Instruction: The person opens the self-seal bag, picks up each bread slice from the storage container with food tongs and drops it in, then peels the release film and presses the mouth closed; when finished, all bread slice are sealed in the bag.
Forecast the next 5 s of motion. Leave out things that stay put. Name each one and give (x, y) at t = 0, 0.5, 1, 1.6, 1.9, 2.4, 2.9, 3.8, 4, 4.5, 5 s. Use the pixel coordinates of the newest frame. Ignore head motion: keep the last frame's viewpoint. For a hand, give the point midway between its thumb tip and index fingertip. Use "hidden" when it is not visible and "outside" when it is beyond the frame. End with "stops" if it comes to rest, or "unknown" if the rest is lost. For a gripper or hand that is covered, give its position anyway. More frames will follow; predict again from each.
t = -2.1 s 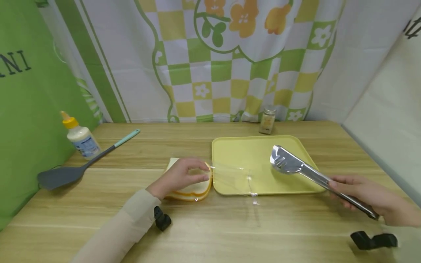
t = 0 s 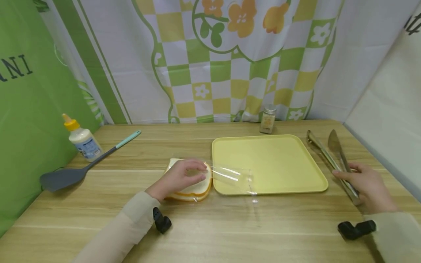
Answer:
clear self-seal bag with bread slices: (199, 182) (200, 182) (200, 182) (201, 181) (200, 181) (199, 181) (199, 181) (198, 180) (198, 180) (196, 179) (184, 175)
thin clear release film strip: (253, 190) (253, 190) (253, 190) (253, 190) (251, 190) (251, 189) (251, 190) (250, 190) (250, 189) (250, 186) (246, 161)
left hand: (210, 174) (227, 156) (242, 168) (239, 165) (238, 164) (238, 164) (238, 163) (235, 161) (235, 161) (231, 158) (208, 144)
right hand: (343, 165) (323, 152) (266, 160) (250, 163) (249, 164) (249, 166) (247, 167) (247, 165) (248, 165) (251, 165) (272, 157)

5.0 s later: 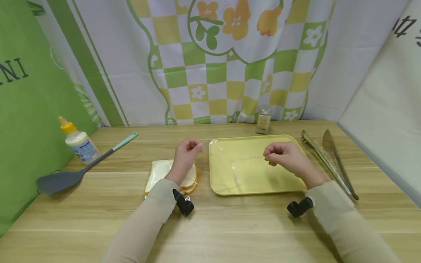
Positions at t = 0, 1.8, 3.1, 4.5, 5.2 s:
clear self-seal bag with bread slices: (182, 175) (181, 175) (181, 174) (178, 151) (187, 142)
thin clear release film strip: (242, 161) hidden (299, 205) (290, 214) (290, 214)
left hand: (204, 145) (200, 143) (200, 143) (177, 98) (178, 85)

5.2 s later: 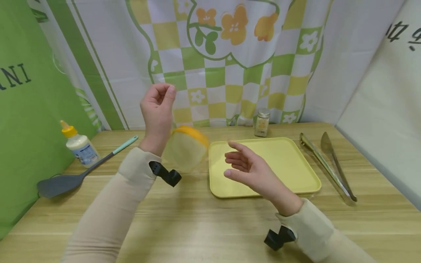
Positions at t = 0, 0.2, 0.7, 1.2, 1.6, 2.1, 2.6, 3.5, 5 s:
clear self-seal bag with bread slices: (186, 144) (191, 145) (196, 139) (206, 152) (207, 152) (208, 152) (208, 155) (209, 159) (210, 159)
left hand: (178, 88) (181, 88) (173, 85) (171, 120) (173, 116) (174, 116) (167, 118) (164, 132) (165, 130)
right hand: (230, 155) (238, 140) (244, 113) (242, 120) (245, 112) (242, 112) (252, 112) (261, 120) (258, 119)

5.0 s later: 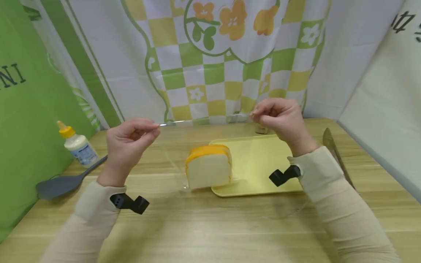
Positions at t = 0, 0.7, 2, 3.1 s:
clear self-seal bag with bread slices: (209, 159) (210, 160) (210, 163) (169, 167)
left hand: (161, 130) (171, 126) (166, 129) (118, 125)
right hand: (258, 117) (215, 102) (240, 129) (219, 131)

